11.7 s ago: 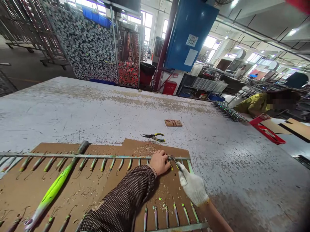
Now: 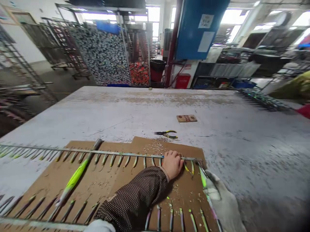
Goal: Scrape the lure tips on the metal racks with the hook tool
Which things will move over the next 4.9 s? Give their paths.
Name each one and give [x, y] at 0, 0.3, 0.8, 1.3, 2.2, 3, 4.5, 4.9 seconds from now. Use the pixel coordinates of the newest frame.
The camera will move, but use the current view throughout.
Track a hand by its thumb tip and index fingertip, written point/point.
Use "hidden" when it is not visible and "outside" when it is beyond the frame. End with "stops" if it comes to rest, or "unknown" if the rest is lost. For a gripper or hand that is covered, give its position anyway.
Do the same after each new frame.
metal hook tool: [203, 171] [197, 167] [199, 165] [194, 167] hidden [193, 166] stops
right hand: [207, 180]/[206, 173] [203, 177]/[200, 168] [205, 177]/[201, 166] [201, 176]/[196, 167] unknown

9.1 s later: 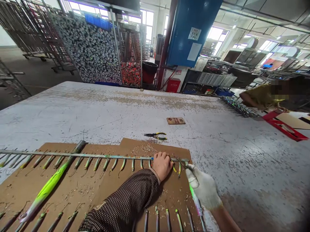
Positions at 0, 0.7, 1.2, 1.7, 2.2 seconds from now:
metal hook tool: hidden [181, 163] [186, 163] [180, 164] [190, 158]

